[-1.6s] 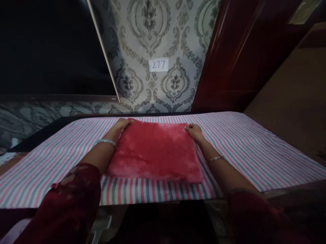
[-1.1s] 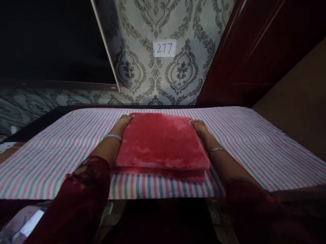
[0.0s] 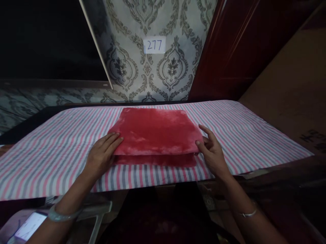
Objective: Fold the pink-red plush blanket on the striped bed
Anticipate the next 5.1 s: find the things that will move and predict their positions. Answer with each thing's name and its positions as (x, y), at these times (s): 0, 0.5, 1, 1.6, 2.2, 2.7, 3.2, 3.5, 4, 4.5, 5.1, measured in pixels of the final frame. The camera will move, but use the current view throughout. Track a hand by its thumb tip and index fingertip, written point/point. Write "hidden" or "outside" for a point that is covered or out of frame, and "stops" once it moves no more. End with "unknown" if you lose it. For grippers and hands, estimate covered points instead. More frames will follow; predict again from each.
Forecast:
left hand: (114, 152)/(124, 140) (112, 149)/(117, 134) (146, 150)/(142, 132) (146, 152)/(143, 133) (116, 151)/(111, 143) (114, 149)/(112, 147) (113, 149)/(113, 147) (111, 151)/(113, 148) (113, 155)/(110, 150) (114, 156)/(116, 146) (115, 163)/(119, 156)
right hand: (194, 141)/(197, 127) (195, 143)/(197, 131) (161, 151)/(162, 135) (163, 150)/(162, 136) (185, 157)/(184, 145) (198, 155)/(196, 153) (194, 152)/(194, 158) (196, 155)/(195, 158) (194, 163)/(193, 153) (189, 161)/(191, 160) (193, 161)/(195, 162)

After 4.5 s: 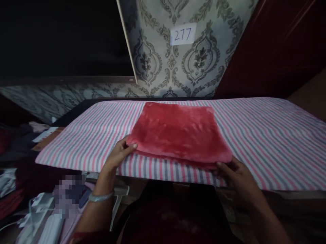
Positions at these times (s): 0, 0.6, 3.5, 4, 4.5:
left hand: (138, 145)/(139, 137) (139, 152)/(141, 145) (145, 128)/(142, 128) (141, 141)/(137, 135) (136, 143)/(137, 134)
right hand: (215, 161)/(217, 161) (221, 162)/(221, 163) (214, 135)/(209, 130) (229, 142)/(222, 147) (233, 146)/(225, 145)

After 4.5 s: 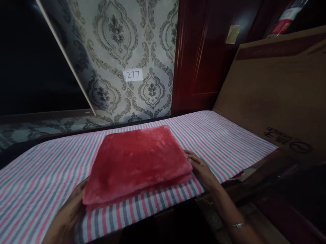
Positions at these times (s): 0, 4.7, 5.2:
right hand: (189, 159)/(185, 159) (166, 127)/(167, 131) (166, 127)/(170, 132)

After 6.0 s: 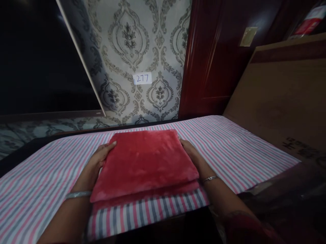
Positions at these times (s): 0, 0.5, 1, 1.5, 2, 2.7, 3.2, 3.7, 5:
left hand: (121, 144)/(120, 145) (116, 155)/(115, 156) (108, 183)/(110, 174) (104, 185)/(108, 176) (92, 190)/(98, 182) (98, 202)/(103, 194) (93, 178)/(93, 176) (133, 160)/(133, 145) (109, 171)/(107, 167)
right hand: (176, 138)/(175, 144) (179, 142)/(183, 148) (187, 156)/(184, 161) (192, 160)/(192, 165) (197, 172)/(196, 175) (195, 179)/(196, 179) (196, 161)/(199, 163) (165, 156)/(162, 143) (180, 157)/(182, 155)

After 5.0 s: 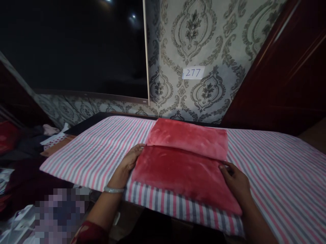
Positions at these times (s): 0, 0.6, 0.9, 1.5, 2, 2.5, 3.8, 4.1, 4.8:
pink-red plush blanket: (185, 158) (185, 157) (185, 156) (183, 153) stops
left hand: (147, 151)/(145, 147) (154, 153)/(153, 151) (156, 153)/(153, 151) (152, 157)/(151, 152) (148, 166)/(148, 160) (140, 170)/(138, 165) unknown
right hand: (220, 165)/(220, 164) (220, 163)/(220, 164) (219, 163)/(220, 164) (224, 162)/(224, 167) (230, 175)/(228, 180) (238, 194)/(239, 199) (230, 167)/(222, 167) (222, 167)/(220, 159) (216, 136)/(220, 128)

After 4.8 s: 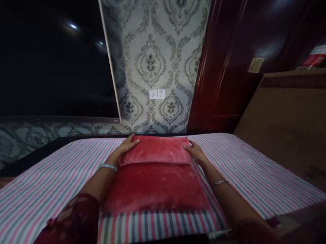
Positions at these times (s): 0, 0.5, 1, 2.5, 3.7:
pink-red plush blanket: (158, 169) (159, 170) (158, 171) (160, 173) (161, 175)
left hand: (141, 141)/(137, 135) (131, 154)/(124, 133) (143, 148)/(141, 136) (129, 164)/(127, 152) (127, 155)/(127, 149)
right hand: (182, 145)/(185, 139) (196, 169)/(197, 152) (192, 169)/(194, 161) (189, 162)/(189, 152) (182, 158)/(181, 148)

